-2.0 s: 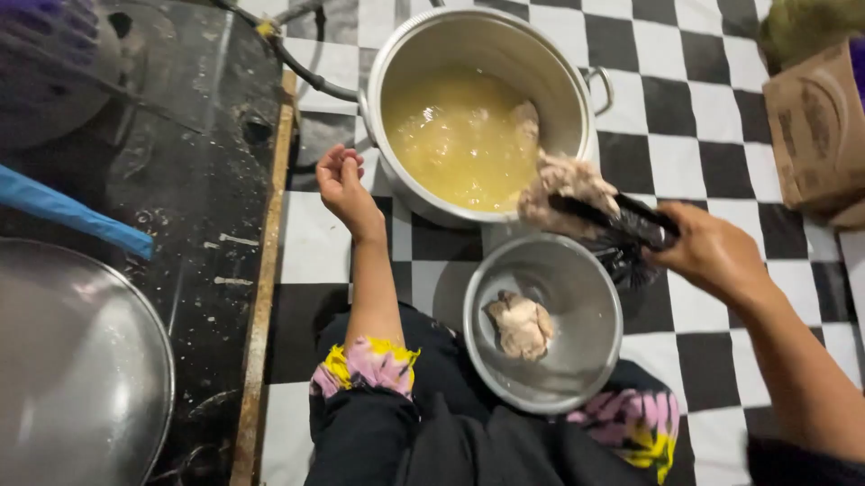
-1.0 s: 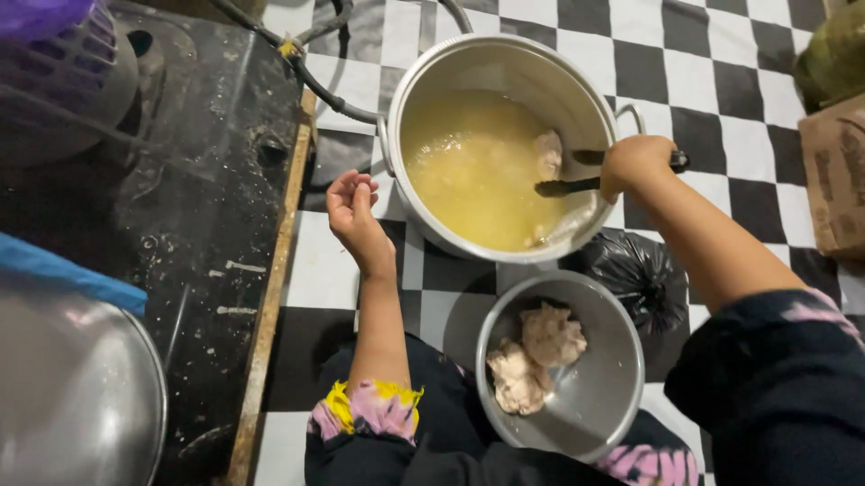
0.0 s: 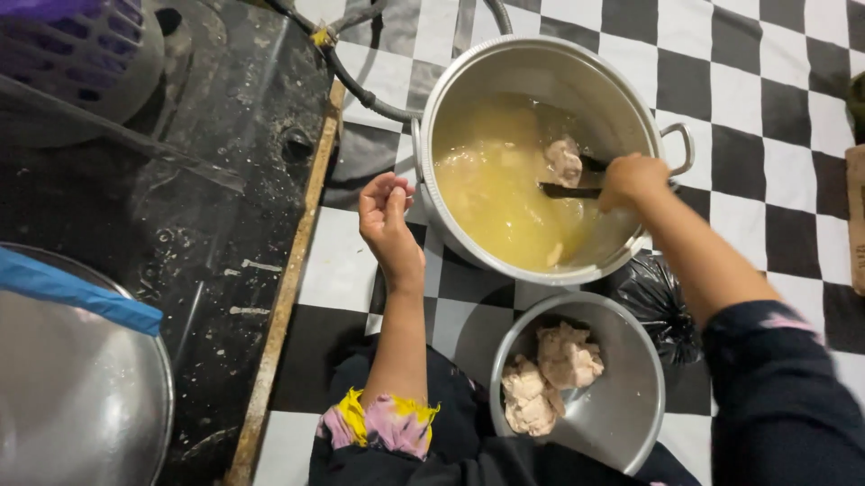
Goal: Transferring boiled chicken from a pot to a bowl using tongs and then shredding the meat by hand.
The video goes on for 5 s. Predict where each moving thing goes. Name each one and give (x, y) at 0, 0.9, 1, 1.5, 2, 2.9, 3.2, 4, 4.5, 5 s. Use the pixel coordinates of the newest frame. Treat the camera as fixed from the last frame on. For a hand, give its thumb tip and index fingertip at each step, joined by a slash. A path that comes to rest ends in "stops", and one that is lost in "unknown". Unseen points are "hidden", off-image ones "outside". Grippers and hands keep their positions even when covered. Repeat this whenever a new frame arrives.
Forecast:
black tongs: (597, 178) (667, 132) (690, 117) (624, 184) (637, 214) (706, 324) (596, 192) (556, 176) (536, 163) (582, 138)
boiled chicken piece: (564, 162) (604, 99) (623, 74) (562, 151) (581, 174) (553, 353) stops
boiled chicken piece: hidden hidden hidden hidden hidden hidden (505, 168) (487, 144) (503, 128) (530, 109)
right hand: (603, 206)/(625, 184) (684, 159)/(715, 147) (708, 154)/(743, 127) (641, 214)/(656, 191) (654, 251)/(668, 217) (716, 388)/(743, 336) (600, 230)/(628, 206) (552, 197)/(569, 200) (525, 180)/(541, 184) (587, 169)/(605, 151)

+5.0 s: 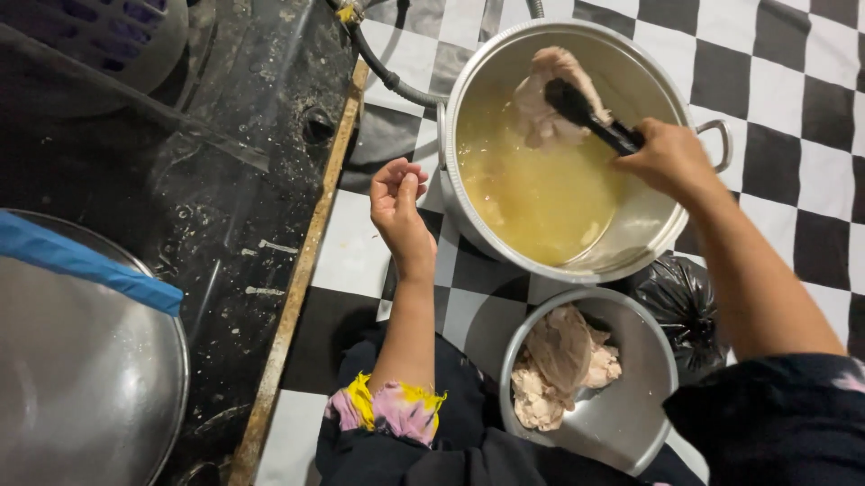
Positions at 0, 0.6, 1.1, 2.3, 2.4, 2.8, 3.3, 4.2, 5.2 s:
black tongs: (608, 130) (667, 167) (669, 199) (727, 312) (670, 243) (555, 187) (538, 190) (643, 149) (578, 206)
boiled chicken piece: (557, 97) (609, 141) (613, 170) (596, 403) stops
right hand: (612, 163)/(632, 145) (676, 214)/(695, 194) (679, 240)/(702, 223) (744, 378)/(776, 310) (682, 298)/(708, 238) (566, 213)/(580, 187) (564, 214)/(558, 185) (661, 138)/(675, 132) (595, 227)/(595, 209)

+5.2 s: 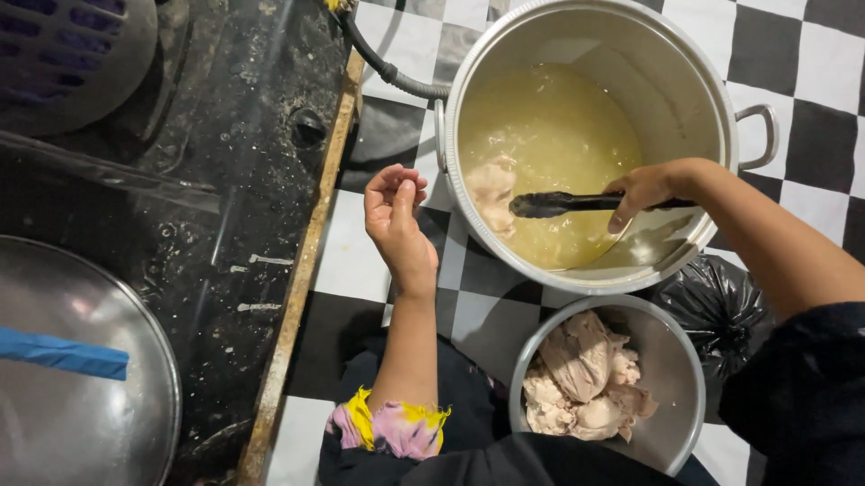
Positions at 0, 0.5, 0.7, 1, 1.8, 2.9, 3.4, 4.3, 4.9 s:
black tongs: (592, 203) (543, 188) (534, 178) (552, 150) (556, 211) (611, 208) (674, 118) (643, 190) (601, 155)
boiled chicken piece: (492, 192) (489, 166) (490, 154) (500, 129) (503, 198) (561, 211) (615, 104) (606, 185) (550, 150)
left hand: (407, 183)/(398, 170) (410, 182)/(401, 171) (409, 184)/(399, 170) (436, 183)/(413, 158) (431, 182)/(417, 161) (425, 185)/(417, 166) (428, 183)/(420, 164) (425, 184)/(417, 165) (417, 183)/(411, 164)
right hand: (610, 226)/(611, 205) (547, 219)/(561, 200) (529, 211)/(546, 182) (553, 185)/(573, 160) (576, 226)/(569, 203) (639, 213)/(638, 206) (707, 147)/(722, 126) (684, 199)/(680, 195) (632, 173)/(633, 160)

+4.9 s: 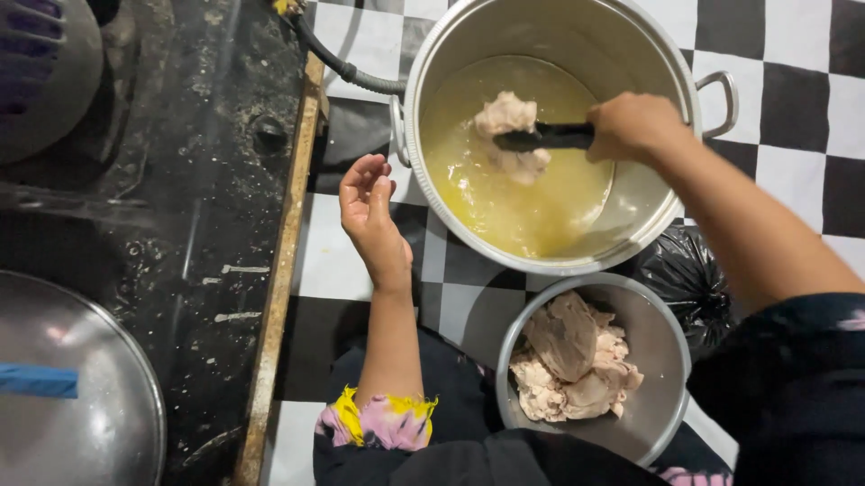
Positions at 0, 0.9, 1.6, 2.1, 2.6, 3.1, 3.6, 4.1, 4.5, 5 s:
black tongs: (568, 136) (634, 357) (594, 368) (681, 363) (586, 171) (717, 277) (641, 394) (622, 369) (654, 404) (729, 379)
boiled chicken piece: (562, 335) (562, 335) (562, 357) (614, 343) (535, 163) hidden hidden hidden hidden hidden
boiled chicken piece: (599, 390) (599, 390) (599, 390) (599, 390) (599, 390) (599, 390) (610, 395) (602, 379) (613, 394) (691, 355)
boiled chicken piece: (511, 135) (579, 198) stops
left hand: (381, 180)/(373, 161) (393, 195)/(380, 174) (403, 216)/(393, 197) (392, 217)/(387, 198) (391, 201)/(383, 185) (394, 203)/(385, 186) (391, 239)/(383, 219) (405, 243)/(400, 225) (401, 238)/(394, 220) (397, 227)/(392, 211)
right hand: (599, 152)/(601, 139) (645, 405)/(667, 372) (630, 397)/(638, 386) (708, 430)/(709, 387) (602, 213)/(629, 187) (754, 351)/(766, 293) (683, 387)/(671, 380) (662, 388)/(656, 371) (689, 409)/(684, 410) (788, 435)/(781, 380)

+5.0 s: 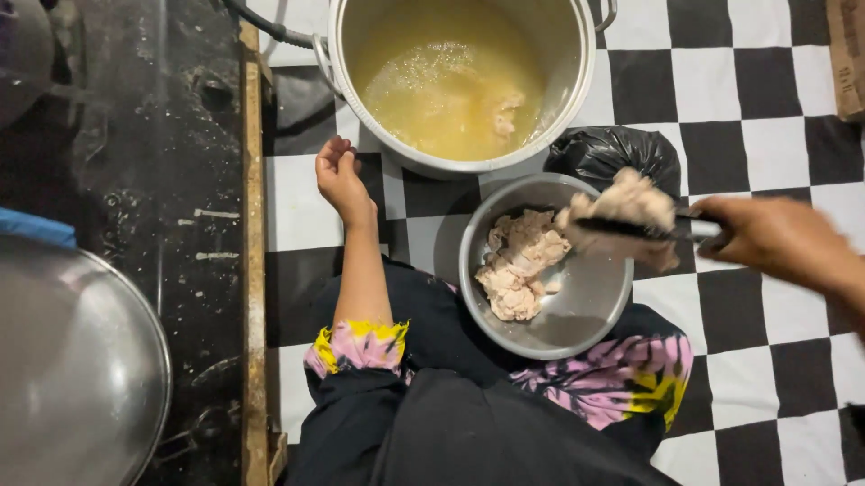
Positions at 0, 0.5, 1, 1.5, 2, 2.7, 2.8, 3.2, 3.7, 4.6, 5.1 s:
black tongs: (655, 228) (565, 33) (526, 23) (520, 81) (526, 92) outside outside (27, 371) stops
gray bowl: (546, 266) (546, 266) (546, 266) (546, 266) (546, 266) (546, 266) (546, 266) (546, 266) (546, 266) (551, 247) (555, 247)
boiled chicken piece: (510, 290) (510, 290) (510, 290) (510, 290) (510, 290) (510, 290) (510, 290) (510, 290) (510, 290) (510, 290) (524, 265)
boiled chicken piece: (532, 243) (532, 243) (532, 243) (532, 243) (532, 243) (532, 243) (532, 243) (532, 243) (550, 229) (560, 240) (561, 238)
boiled chicken piece: (624, 219) (522, 26) (462, 67) (468, 76) stops
left hand: (347, 155)/(340, 141) (341, 150)/(329, 135) (349, 144)/(334, 127) (359, 169)/(350, 154) (357, 193)/(351, 177) (383, 201)/(385, 186) (383, 206)/(387, 191) (405, 211)/(410, 197) (532, 257)/(523, 236) (565, 184)/(566, 193) (519, 270)/(528, 237)
right hand: (703, 254)/(694, 215) (586, 57)/(588, 17) (543, 7)/outside (533, 118)/(558, 84) (544, 136)/(567, 131) (47, 426)/outside (72, 438)/outside (533, 316)/(532, 271) (544, 274)/(551, 266) (536, 281)/(534, 279) (587, 237)/(586, 222)

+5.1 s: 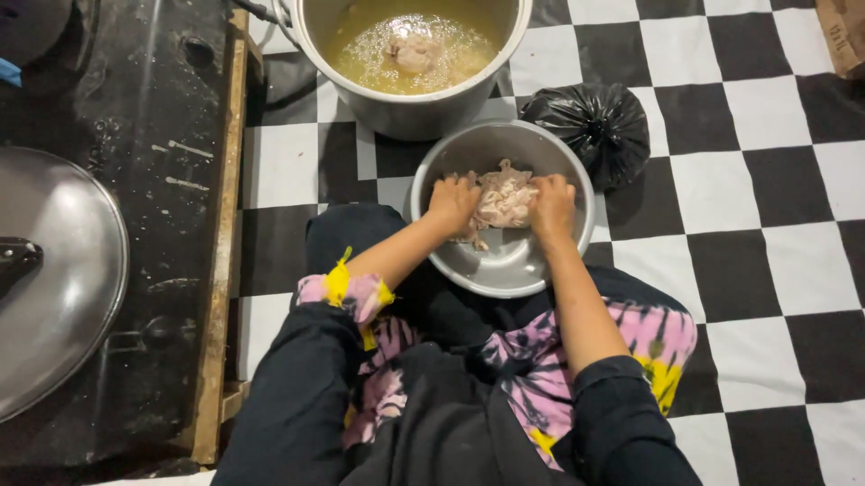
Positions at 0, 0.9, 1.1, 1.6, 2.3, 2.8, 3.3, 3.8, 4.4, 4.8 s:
gray bowl: (501, 208) (507, 209) (498, 204) (381, 8) outside outside outside outside (505, 185) (497, 207)
boiled chicken piece: (462, 219) (450, 215) (438, 212) (314, 89) hidden hidden hidden (313, 19) (464, 231) (449, 228)
boiled chicken piece: (506, 197) (496, 198) (483, 189) (346, 12) outside outside outside outside (508, 193) (501, 208)
left hand: (467, 232)/(474, 198) (458, 189)/(453, 152) (432, 200)/(430, 157) (304, 92)/outside outside outside outside outside (431, 199)/(426, 152) (429, 190)/(428, 149)
right hand: (536, 198)/(533, 182) (467, 192)/(510, 182) (463, 196)/(499, 177) (322, 34)/outside outside outside outside outside (500, 249)/(503, 237) (468, 253)/(472, 248)

